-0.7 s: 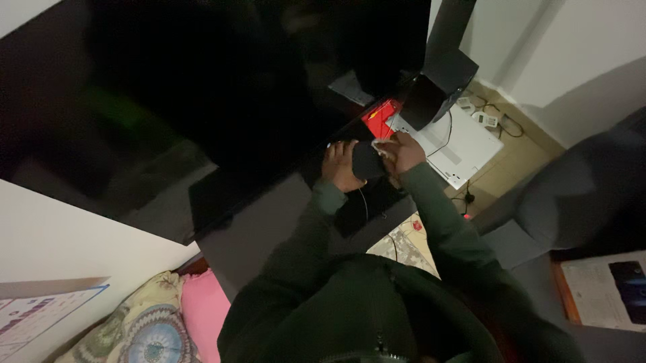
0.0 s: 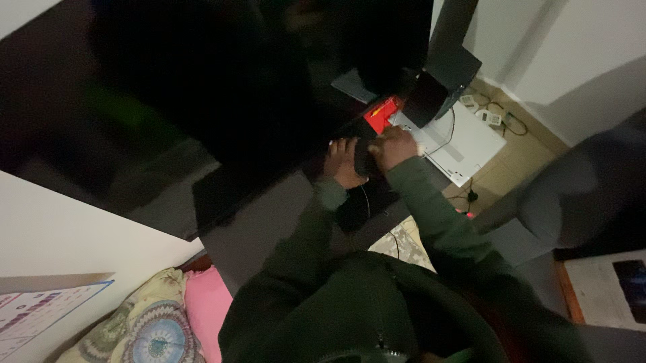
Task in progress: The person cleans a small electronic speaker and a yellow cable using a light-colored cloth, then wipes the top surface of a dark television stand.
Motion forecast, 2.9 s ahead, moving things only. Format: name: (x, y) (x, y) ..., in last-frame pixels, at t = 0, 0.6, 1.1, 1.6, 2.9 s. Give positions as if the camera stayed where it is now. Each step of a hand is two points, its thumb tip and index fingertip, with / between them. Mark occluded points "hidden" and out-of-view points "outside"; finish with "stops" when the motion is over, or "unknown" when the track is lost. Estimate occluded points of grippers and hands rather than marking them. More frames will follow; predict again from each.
light-colored cloth: (390, 137) (373, 152) (385, 149) (379, 158) (387, 153)
right hand: (374, 150)/(374, 146) (373, 166)/(373, 157) (372, 161)/(375, 153) (379, 165)/(382, 156) (382, 146)/(375, 136)

